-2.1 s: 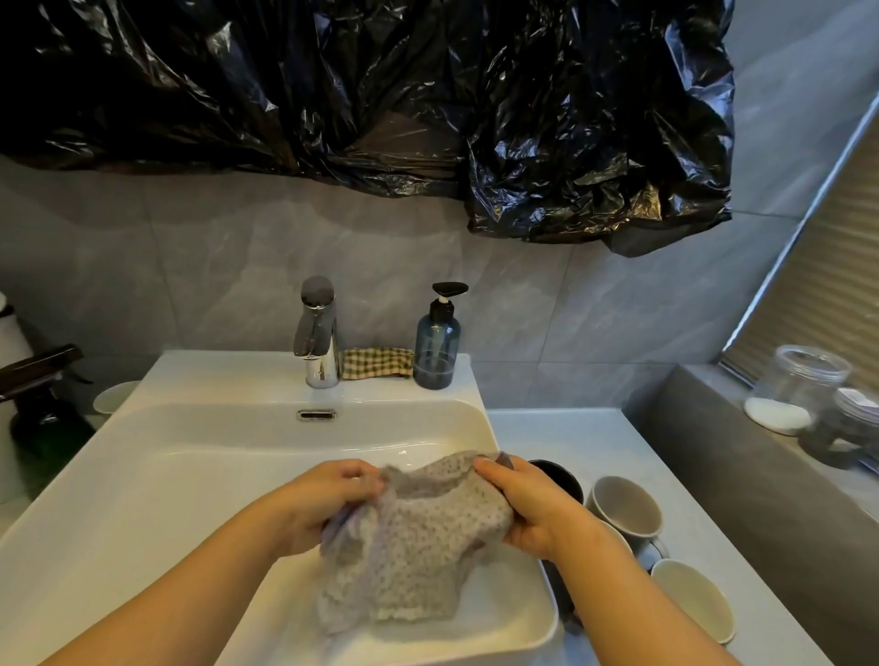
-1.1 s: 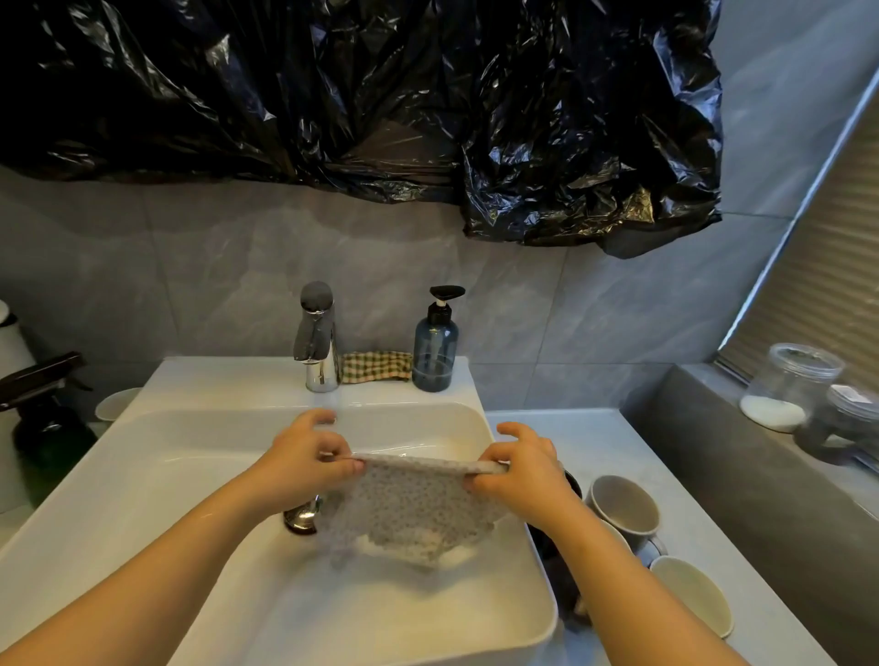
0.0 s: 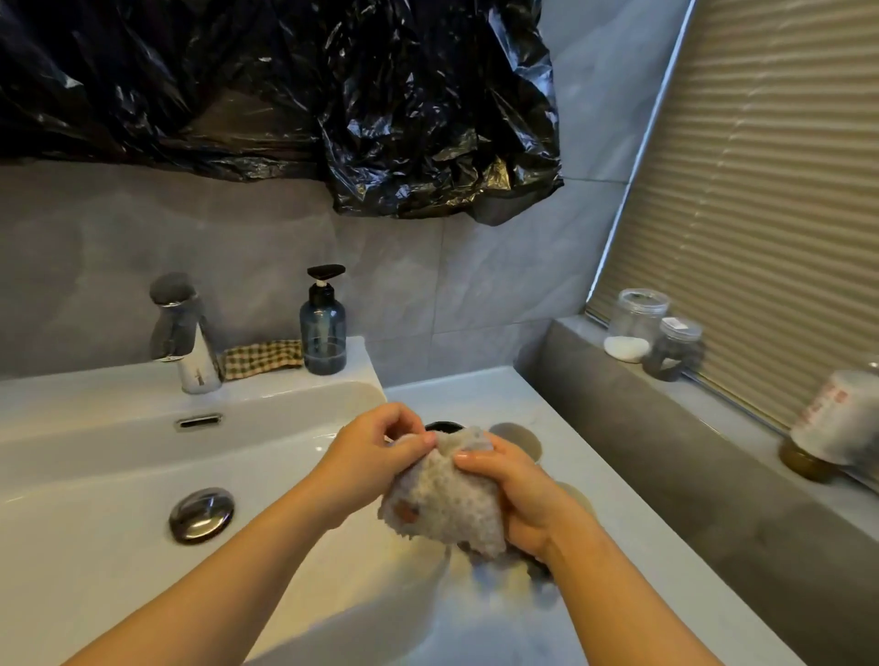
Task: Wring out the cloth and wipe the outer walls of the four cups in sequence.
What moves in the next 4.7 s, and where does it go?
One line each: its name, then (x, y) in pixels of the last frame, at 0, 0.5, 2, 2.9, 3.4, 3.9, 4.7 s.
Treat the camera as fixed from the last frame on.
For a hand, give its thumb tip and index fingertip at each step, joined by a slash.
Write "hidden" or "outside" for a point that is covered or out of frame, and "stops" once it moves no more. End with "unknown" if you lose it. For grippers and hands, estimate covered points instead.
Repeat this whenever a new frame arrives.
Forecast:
gray speckled cloth: (446, 497) (569, 517) (381, 467) (379, 461) (385, 443) (359, 399) (380, 390)
brown mug with cream interior: (492, 491) (504, 499) (301, 426) (285, 420) (358, 434) (329, 408) (341, 408)
left hand: (435, 431)/(426, 440) (485, 495)/(477, 478) (286, 423)/(276, 459) (295, 413)/(290, 436) (328, 412)/(335, 443) (326, 404)/(348, 430) (334, 403)/(341, 429)
right hand: (445, 461)/(431, 446) (591, 464)/(573, 467) (409, 418)/(392, 421) (388, 412)/(389, 415) (381, 381)/(380, 353) (342, 414)/(334, 382) (355, 421)/(365, 359)

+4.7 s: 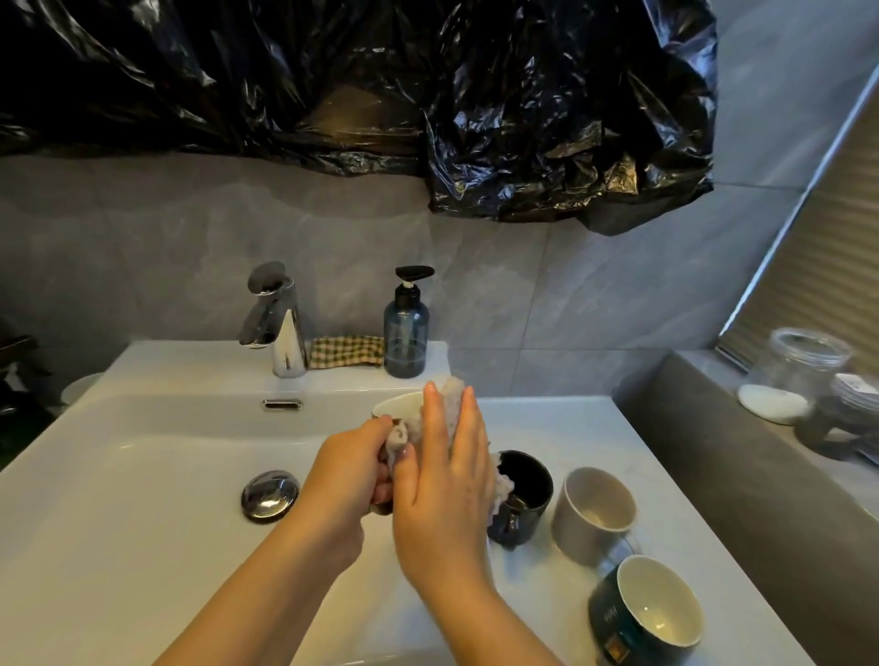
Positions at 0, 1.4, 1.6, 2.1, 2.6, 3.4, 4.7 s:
gray speckled cloth: (442, 419) (487, 527) (458, 517) (500, 558) (447, 517) (463, 576) (493, 489)
brown mug with cream interior: (396, 433) (435, 494) (420, 498) (439, 498) (410, 487) (429, 497) (423, 492)
left hand: (395, 420)/(395, 453) (391, 433)/(364, 471) (391, 439)/(363, 476) (391, 439)/(364, 475) (442, 440)/(416, 424) (440, 425)/(452, 422) (441, 522)/(427, 414)
right hand: (409, 450)/(431, 379) (478, 431)/(445, 469) (488, 427)/(460, 404) (489, 444)/(447, 466) (465, 429)/(450, 406) (454, 429)/(434, 448) (478, 409)/(464, 424)

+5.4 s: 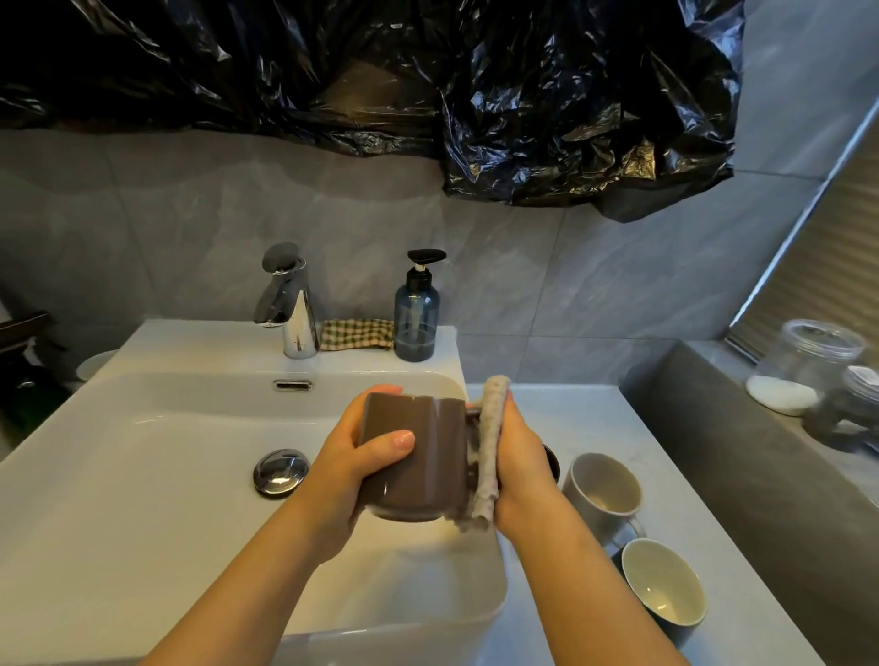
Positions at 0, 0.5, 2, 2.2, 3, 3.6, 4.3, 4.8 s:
gray speckled cloth: (488, 453) (455, 472) (439, 451) (435, 451) (417, 446) (470, 470) (448, 448) (446, 500)
brown mug with cream interior: (416, 457) (396, 435) (395, 448) (387, 454) (396, 419) (422, 429) (411, 417) (386, 471)
left hand: (407, 450)/(415, 397) (397, 416)/(401, 388) (429, 402)/(381, 369) (417, 406)/(378, 383) (381, 385)/(385, 385) (412, 407)/(405, 373) (372, 379)/(386, 376) (380, 402)/(396, 414)
right hand: (489, 379)/(449, 414) (443, 415)/(445, 389) (437, 384)/(440, 382) (444, 383)/(420, 393) (438, 407)/(469, 373) (474, 386)/(429, 390) (480, 394)/(442, 390) (406, 421)/(407, 419)

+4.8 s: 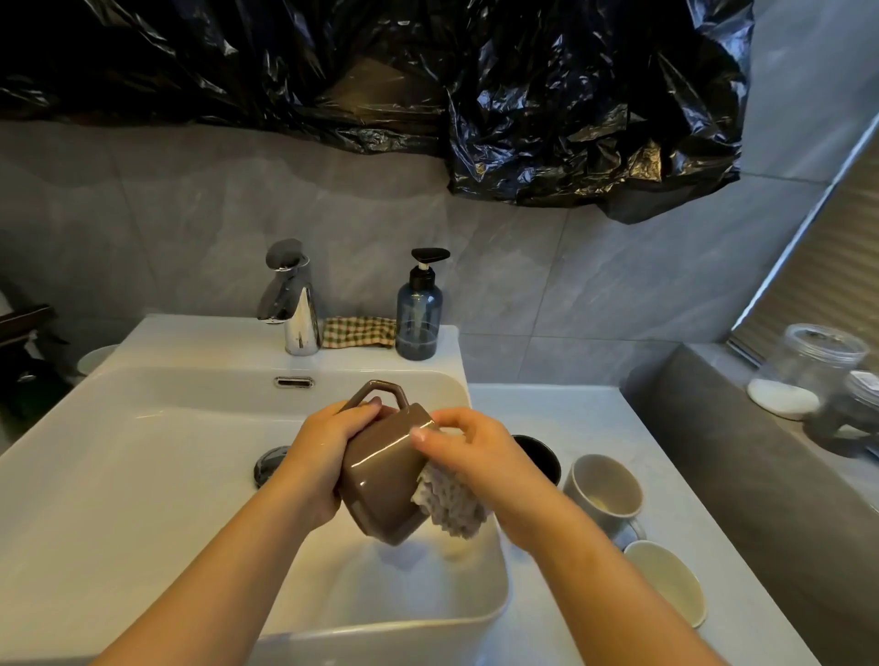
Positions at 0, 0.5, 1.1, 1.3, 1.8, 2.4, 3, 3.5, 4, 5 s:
gray speckled cloth: (449, 500) (439, 506) (457, 542) (449, 545) (423, 519) (436, 496) (454, 530) (417, 526) (438, 524) (443, 511)
brown mug with cream interior: (389, 470) (397, 489) (404, 502) (397, 522) (411, 452) (423, 430) (436, 442) (423, 443) (431, 444) (433, 441)
left hand: (383, 401)/(398, 413) (401, 415)/(411, 436) (416, 420)/(427, 436) (417, 442)/(423, 462) (365, 381)/(433, 441) (405, 407)/(430, 390) (410, 413)/(435, 422) (410, 409)/(425, 405) (413, 417)/(428, 386) (413, 403)/(426, 388)
right hand: (410, 420)/(411, 418) (400, 529)/(398, 453) (404, 560)/(381, 487) (398, 573)/(374, 540) (411, 500)/(419, 509) (414, 454)/(388, 452) (405, 481)/(417, 491) (387, 466)/(382, 453) (408, 463)/(391, 436) (436, 433)/(406, 427)

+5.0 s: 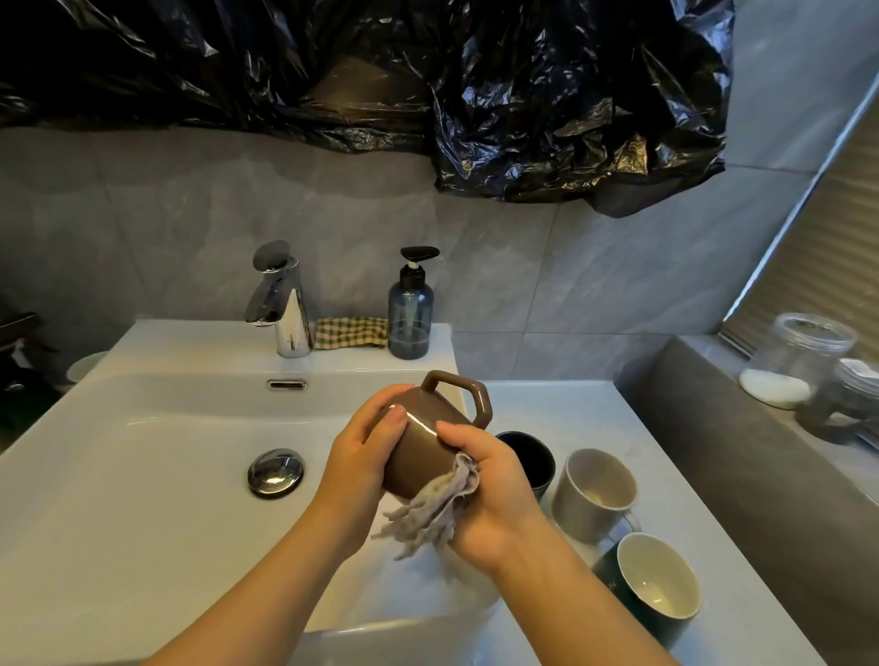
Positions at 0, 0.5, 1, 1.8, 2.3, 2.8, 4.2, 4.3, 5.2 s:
gray speckled cloth: (433, 508) (435, 517) (433, 530) (490, 525) (487, 388) (426, 408) (430, 496) (430, 502) (435, 427)
brown mug with cream interior: (423, 439) (440, 436) (435, 432) (422, 480) (431, 441) (401, 412) (425, 422) (423, 422) (421, 429)
left hand: (403, 402)/(416, 387) (410, 399)/(423, 385) (402, 383)/(436, 409) (407, 380)/(421, 402) (398, 390)/(392, 425) (379, 370)/(379, 408) (344, 352)/(370, 393) (338, 355)/(359, 407) (396, 395)/(392, 431)
right hand: (425, 431)/(395, 426) (412, 474)/(398, 472) (393, 466)/(388, 475) (410, 467)/(404, 456) (485, 364)/(466, 382) (413, 405)/(420, 354) unknown

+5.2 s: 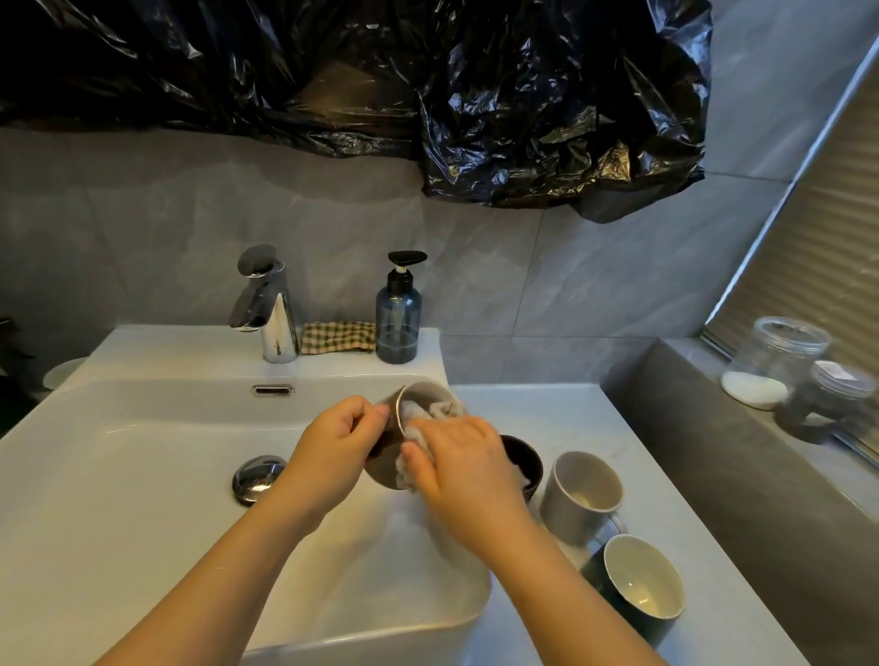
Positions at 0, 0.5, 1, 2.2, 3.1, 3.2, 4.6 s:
gray speckled cloth: (423, 433) (413, 475) (465, 416) (563, 413) (566, 426) (571, 424) (717, 574)
brown mug with cream interior: (409, 434) (423, 445) (434, 429) (517, 378) (496, 389) (500, 390) (534, 419)
dark green mug with cream interior: (636, 589) (636, 589) (636, 589) (636, 589) (636, 589) (636, 589) (622, 576)
left hand: (384, 401)/(379, 436) (406, 433)/(397, 460) (398, 387)/(406, 420) (486, 384)/(499, 394) (469, 401)/(473, 424) (477, 407)/(478, 420) (593, 542)/(602, 587)
right hand: (399, 435)/(398, 421) (390, 507)/(395, 500) (436, 416)/(458, 407) (547, 371)/(548, 379) (549, 385)/(557, 389) (558, 386)/(565, 390) (721, 515)/(718, 524)

